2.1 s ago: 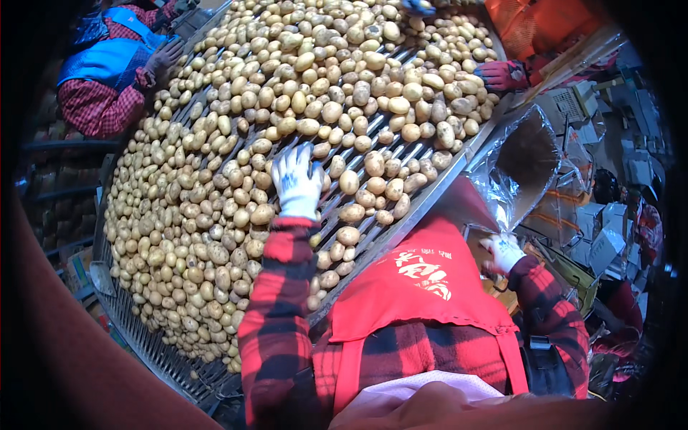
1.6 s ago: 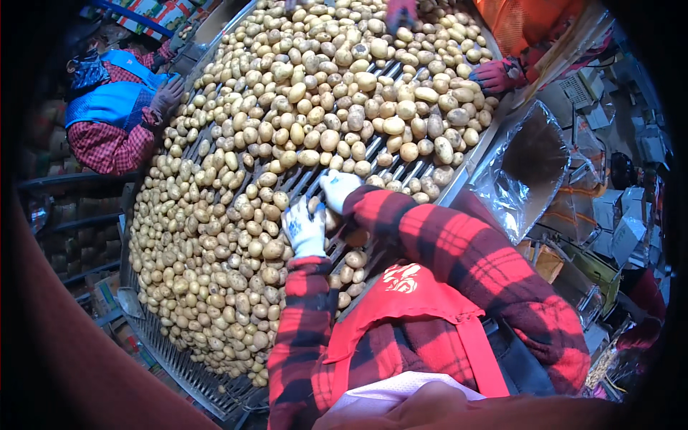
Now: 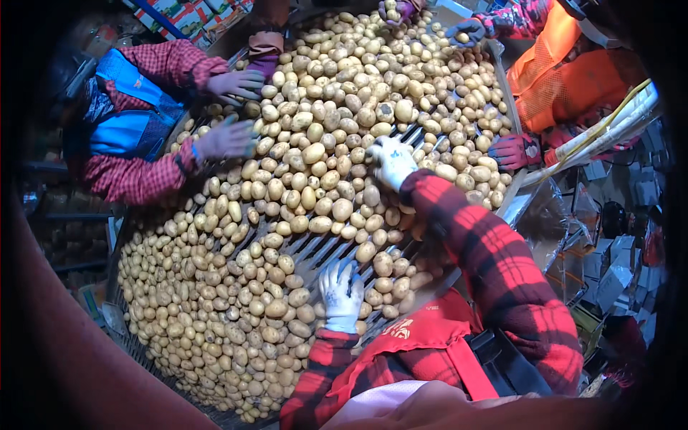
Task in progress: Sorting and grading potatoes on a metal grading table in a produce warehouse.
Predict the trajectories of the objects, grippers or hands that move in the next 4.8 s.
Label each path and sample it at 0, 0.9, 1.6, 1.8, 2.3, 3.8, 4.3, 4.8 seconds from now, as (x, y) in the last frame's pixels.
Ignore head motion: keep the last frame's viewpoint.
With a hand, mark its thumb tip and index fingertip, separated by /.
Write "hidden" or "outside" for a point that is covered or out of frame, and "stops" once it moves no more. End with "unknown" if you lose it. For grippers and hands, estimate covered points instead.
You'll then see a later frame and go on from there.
handful of small potatoes: hidden hidden hidden hidden hidden (304, 279) (293, 311) (299, 338)
left hand: (357, 280)/(350, 264) (292, 247)/(276, 232) (291, 249)/(275, 232) (321, 230)/(307, 213) (407, 268)/(407, 254) (289, 273)/(299, 260) (282, 308)/(279, 293) (281, 327)/(293, 336)
right hand: (376, 170)/(370, 150) (307, 246)/(292, 239) (377, 109)/(358, 90) (394, 179)/(377, 158) (367, 180)/(360, 173) (281, 221)/(267, 216) (259, 272)/(243, 259) (299, 243)/(285, 238)

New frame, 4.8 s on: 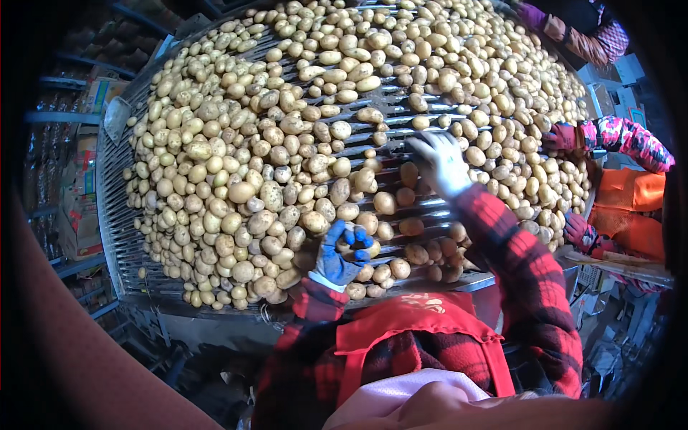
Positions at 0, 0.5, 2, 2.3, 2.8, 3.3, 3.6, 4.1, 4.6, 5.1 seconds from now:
handful of small potatoes: (347, 245) (366, 235) (343, 231) (337, 232) (343, 241) (317, 265) (323, 271) (354, 264) (370, 255) (362, 249)
left hand: (336, 221)/(344, 239) (361, 216)/(378, 201) (333, 217)/(347, 211) (317, 217)/(335, 205) (327, 221)/(346, 210) (307, 252)/(327, 245) (300, 265)/(320, 254) (334, 249)/(356, 244) (356, 239)/(372, 236) (346, 235)/(362, 231)
right hand: (412, 159)/(405, 145) (397, 123)/(390, 117) (346, 146)/(340, 143) (356, 139)/(354, 134) (354, 178)/(353, 167) (255, 205)/(243, 195) (349, 202)/(341, 190) (433, 225)/(426, 226) (414, 106)/(410, 88) (403, 97)/(397, 82)

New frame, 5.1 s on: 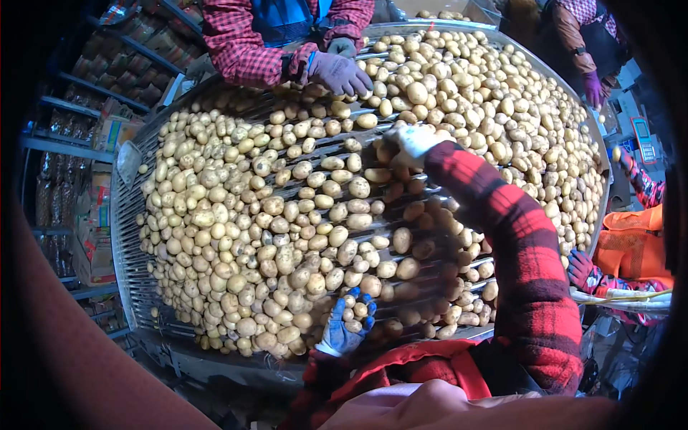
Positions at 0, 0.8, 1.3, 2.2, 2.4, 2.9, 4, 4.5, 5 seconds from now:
handful of small potatoes: (356, 311) (370, 311) (419, 316) (514, 292) (547, 321) hidden hidden hidden hidden
pair of large yellow potatoes: hidden (420, 225) (530, 353) hidden hidden hidden hidden hidden hidden
left hand: (341, 298)/(356, 293) (359, 286)/(380, 285) (420, 292)/(437, 297) (521, 292)/(527, 268) (489, 327)/(509, 318) (477, 331)/(495, 330) (356, 298)/(338, 273) (464, 238)/(462, 214) (369, 275)/(354, 254)
right hand: (395, 156)/(388, 140) (426, 247)/(420, 213) (535, 350)/(536, 343) (533, 289)/(530, 277) (556, 333)/(558, 323) (586, 337)/(585, 332) (388, 326)/(376, 314) (413, 241)/(412, 227) (496, 156)/(491, 138)

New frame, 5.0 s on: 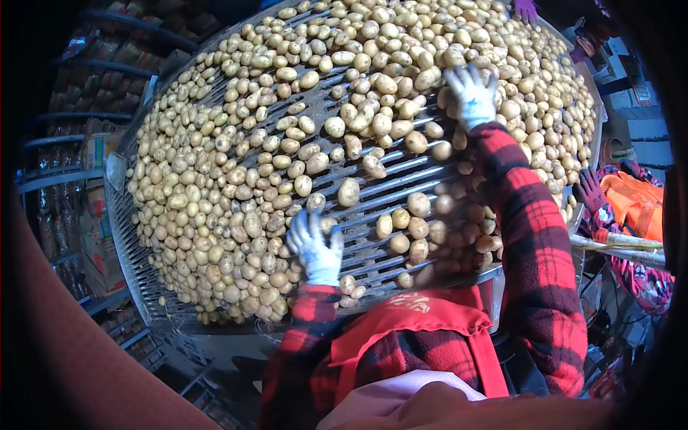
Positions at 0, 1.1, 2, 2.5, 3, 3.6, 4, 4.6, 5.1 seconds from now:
handful of small potatoes: hidden hidden hidden hidden hidden hidden hidden (309, 273) (293, 279)
left hand: (336, 229)/(317, 210) (424, 244)/(424, 218) (343, 267)/(347, 248) (243, 236)/(237, 227) (370, 234)/(365, 214) (326, 285)/(335, 271) (322, 262)/(330, 243) (295, 266)/(306, 244) (277, 265)/(288, 250)
right hand: (455, 91)/(446, 73) (448, 182)/(439, 160) (359, 176)/(346, 166) (242, 197)/(232, 180) (363, 176)/(345, 150) (415, 234)/(404, 219) (338, 201)/(342, 185) (312, 241)/(298, 226) (303, 236)/(289, 225)

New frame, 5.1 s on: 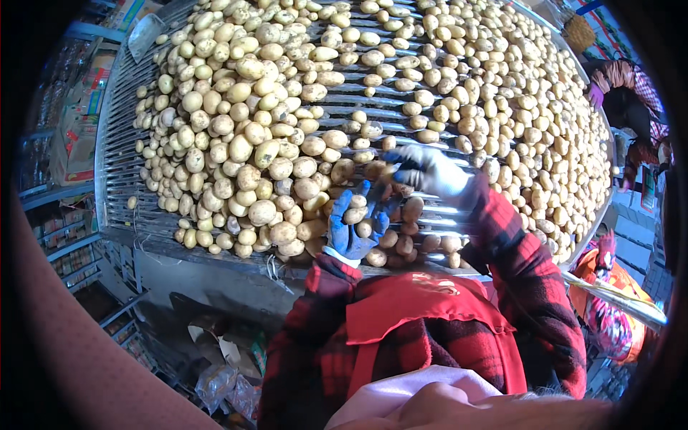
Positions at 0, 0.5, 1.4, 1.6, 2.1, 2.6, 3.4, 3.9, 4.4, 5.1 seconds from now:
handful of small potatoes: (358, 215) (350, 217) (376, 202) (384, 204) (382, 209) (387, 210) (389, 199) (385, 225) (380, 222) (420, 219)
left hand: (345, 193)/(367, 181) (338, 196)/(357, 187) (354, 183)/(378, 171) (361, 183)/(388, 172) (358, 190)/(387, 177) (362, 190)/(392, 178) (377, 176)/(402, 168) (375, 207)/(400, 196) (377, 208)/(402, 195) (419, 205)/(434, 206)
right hand: (398, 172)/(386, 155) (378, 160)/(372, 145) (426, 191)/(423, 168) (438, 142)/(431, 128) (459, 133)/(460, 115) (448, 121)/(451, 117) (435, 235)/(437, 208) (486, 148)/(486, 142) (457, 149)/(458, 149) (484, 275)/(489, 250)

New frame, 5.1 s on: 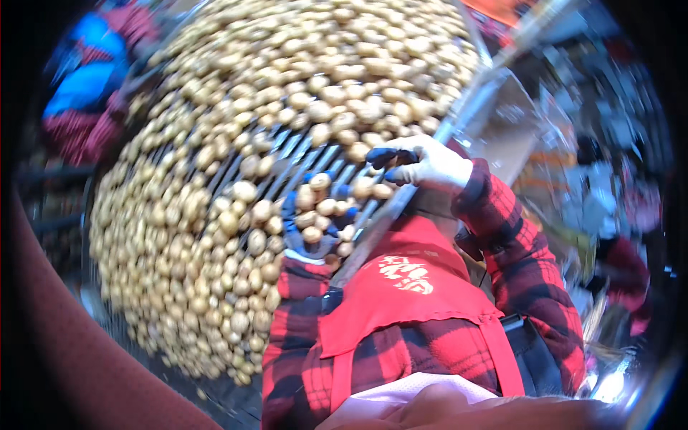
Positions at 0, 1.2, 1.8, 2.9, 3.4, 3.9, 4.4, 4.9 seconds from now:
handful of small potatoes: (320, 207) (364, 143) (375, 129) (544, 113) hidden hidden hidden hidden
left hand: (305, 203)/(317, 188) (372, 139)/(355, 118) (363, 111)/(355, 98) (423, 148)/(422, 127) (434, 150)/(435, 127) (355, 221)/(345, 201) (420, 390)/(416, 368) (399, 405)/(393, 385)
right hand: (393, 181)/(373, 162) (361, 133)/(345, 125) (370, 115)/(352, 117) (564, 119)/(560, 122) (469, 75)/(468, 66) (393, 164)/(383, 146) (396, 154)/(385, 136) (396, 154)/(386, 137)

